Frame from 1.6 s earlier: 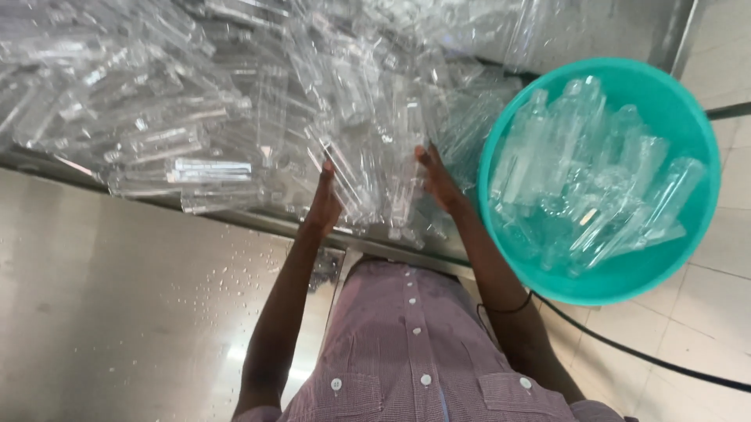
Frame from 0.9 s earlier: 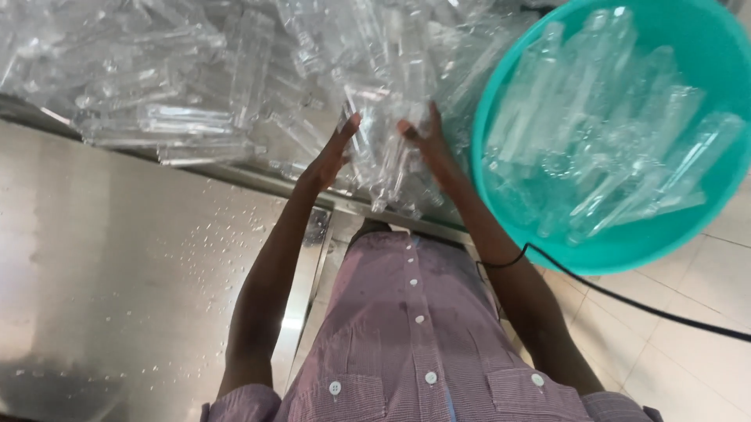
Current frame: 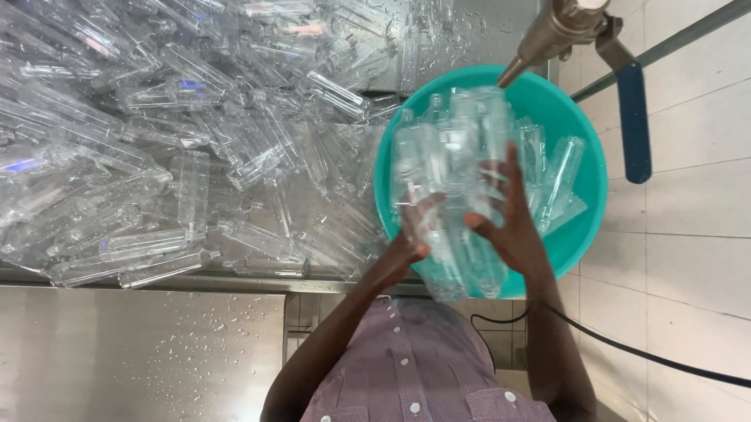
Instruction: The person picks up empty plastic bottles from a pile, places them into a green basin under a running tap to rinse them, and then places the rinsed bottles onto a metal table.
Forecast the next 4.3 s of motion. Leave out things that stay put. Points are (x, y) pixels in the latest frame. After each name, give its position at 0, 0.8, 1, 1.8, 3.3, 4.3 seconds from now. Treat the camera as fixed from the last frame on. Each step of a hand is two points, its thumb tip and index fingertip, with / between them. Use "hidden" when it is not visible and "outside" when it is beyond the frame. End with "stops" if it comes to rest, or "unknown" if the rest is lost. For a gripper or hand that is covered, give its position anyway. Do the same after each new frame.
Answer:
green plastic basin: (490, 182) (490, 182) (490, 182) (474, 192) (475, 206) (475, 206)
bunch of clear plastic bottles: (455, 188) (481, 166) (481, 166) hidden hidden hidden
clear plastic bottle: hidden hidden hidden hidden (501, 97) (473, 138)
left hand: (416, 245)/(422, 185) (500, 263)/(481, 212) (496, 260)/(470, 207) (384, 258)/(367, 231) (502, 94)/(465, 44) (504, 103)/(470, 45)
right hand: (458, 219)/(511, 145) (563, 160)/(561, 138) (576, 156)/(576, 140) (542, 249)/(566, 241) (557, 134)/(560, 108) (549, 233)/(570, 209)

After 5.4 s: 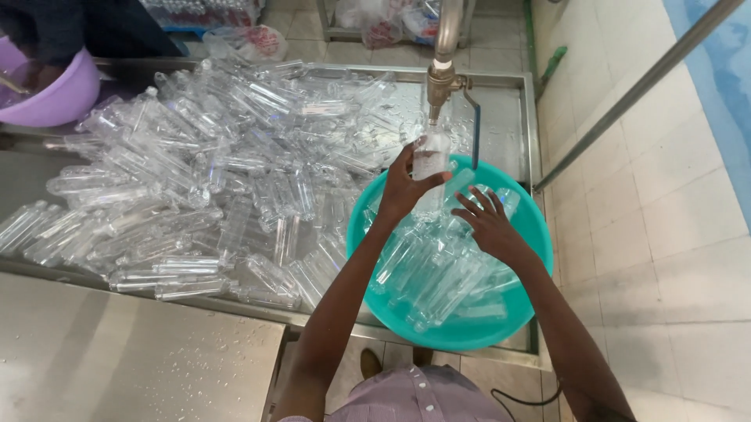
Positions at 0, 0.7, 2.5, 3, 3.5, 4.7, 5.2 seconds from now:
clear plastic bottle: (432, 155) (428, 166) (226, 273) (72, 421) hidden outside outside
clear plastic bottle: hidden (537, 174) (436, 179) (479, 156) (440, 153) (445, 165) (443, 156)
left hand: (451, 174)/(425, 135) (453, 172)/(422, 135) (235, 277)/(203, 271) (85, 402)/outside unknown
right hand: (477, 230)/(452, 208) (532, 214)/(506, 175) (429, 183)/(440, 166) (467, 165)/(482, 149) (409, 182)/(447, 160) (487, 299)/(458, 263) (525, 250)/(537, 224)

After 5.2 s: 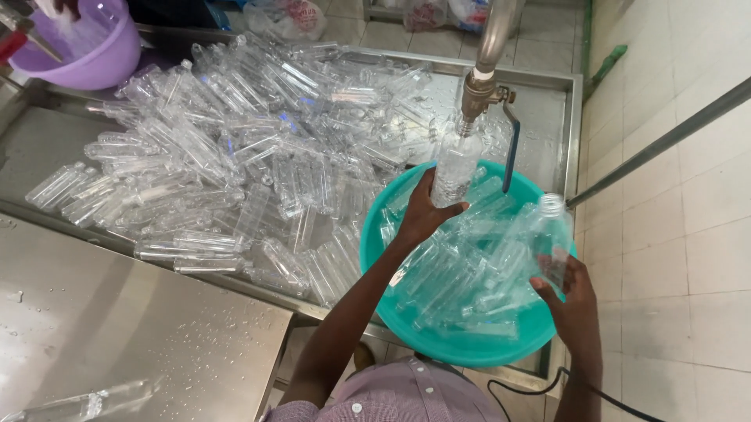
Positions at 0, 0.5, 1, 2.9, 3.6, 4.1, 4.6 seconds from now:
clear plastic bottle: (455, 166) (457, 161) (458, 163) (144, 412) (53, 380) (38, 404) (38, 404)
clear plastic bottle: (550, 240) (566, 235) (487, 225) hidden hidden (472, 167) (469, 166)
left hand: (468, 203)/(448, 167) (466, 201)/(449, 167) (469, 201)/(453, 167) (175, 389)/(134, 418) (79, 361)/(25, 418) (288, 257)/(260, 237) (471, 216)/(453, 175)
right hand: (532, 278)/(549, 251) (514, 271)/(547, 246) (495, 266)/(517, 236) unknown

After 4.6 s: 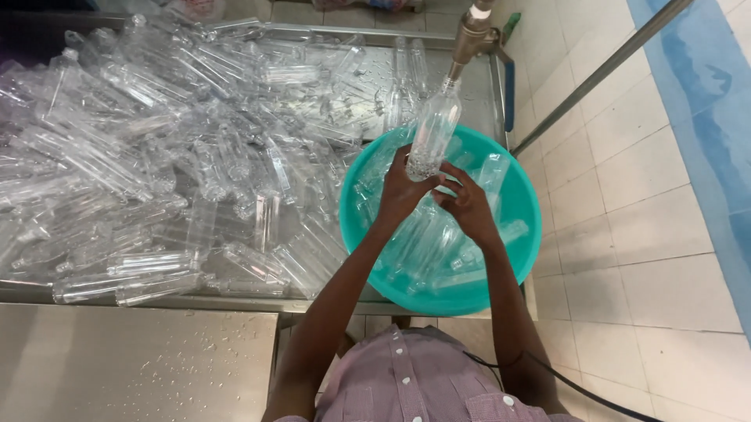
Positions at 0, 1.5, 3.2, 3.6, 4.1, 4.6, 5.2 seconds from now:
clear plastic bottle: (434, 131) (431, 126) (193, 362) outside outside outside outside
clear plastic bottle: hidden (475, 170) (450, 148) hidden hidden hidden (452, 133)
left hand: (445, 179)/(419, 143) (453, 161)/(424, 132) (237, 361)/(216, 359) outside outside outside (424, 190)/(397, 155)
right hand: (434, 200)/(444, 163) (493, 198)/(471, 176) (436, 197)/(455, 164) unknown

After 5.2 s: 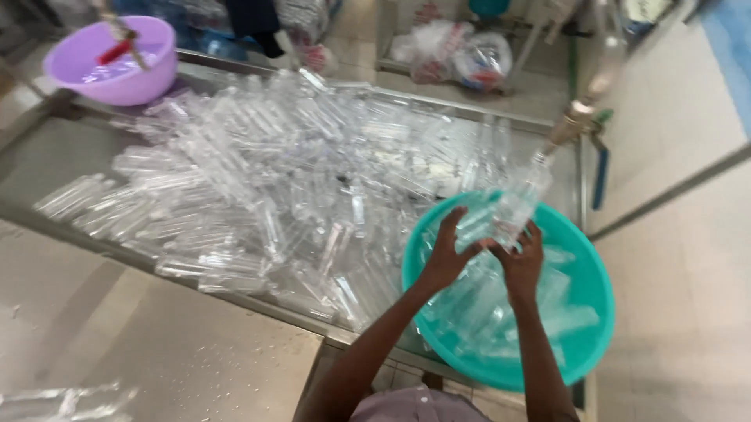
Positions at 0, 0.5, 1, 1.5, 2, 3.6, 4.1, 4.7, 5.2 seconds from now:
clear plastic bottle: (520, 202) (505, 197) (506, 197) (505, 195) (505, 197) (198, 377) (90, 377) (77, 384) hidden
clear plastic bottle: hidden hidden hidden (580, 225) (617, 234) hidden hidden (609, 271) (554, 201)
left hand: (484, 248)/(464, 212) (519, 228)/(492, 196) (521, 228)/(495, 196) (521, 225)/(491, 195) (515, 228)/(488, 195) (225, 361)/(186, 392) (129, 359)/(80, 395) (104, 345)/outside (286, 278)/(283, 260)
right hand: (485, 243)/(520, 220) (544, 253)/(553, 234) (525, 262)/(536, 234) (559, 246)/(613, 230) (656, 264)/(684, 268) (507, 231)/(497, 211) unknown

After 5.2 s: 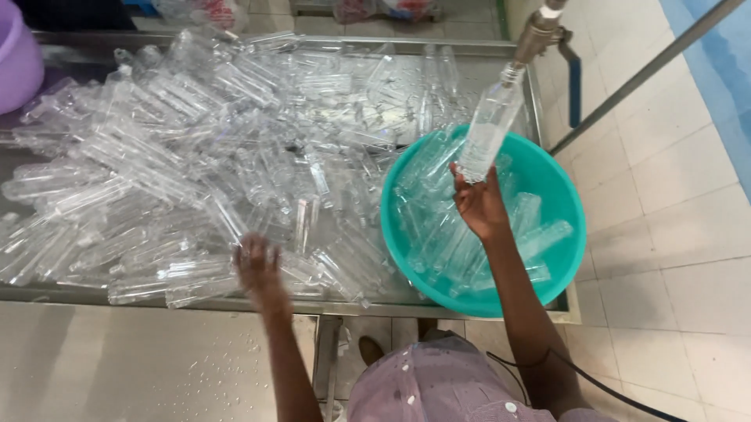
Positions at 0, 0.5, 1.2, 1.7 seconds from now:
clear plastic bottle: (490, 127) (512, 114) (525, 108) (516, 115)
clear plastic bottle: hidden hidden (626, 163) (612, 112)
left hand: (244, 264)/(236, 247) (490, 174)/(475, 151) (503, 165)/(480, 154) (497, 165)/(471, 162)
right hand: (494, 163)/(459, 165) (498, 160)/(480, 174) (643, 191)/(680, 162) (593, 124)/(645, 99)

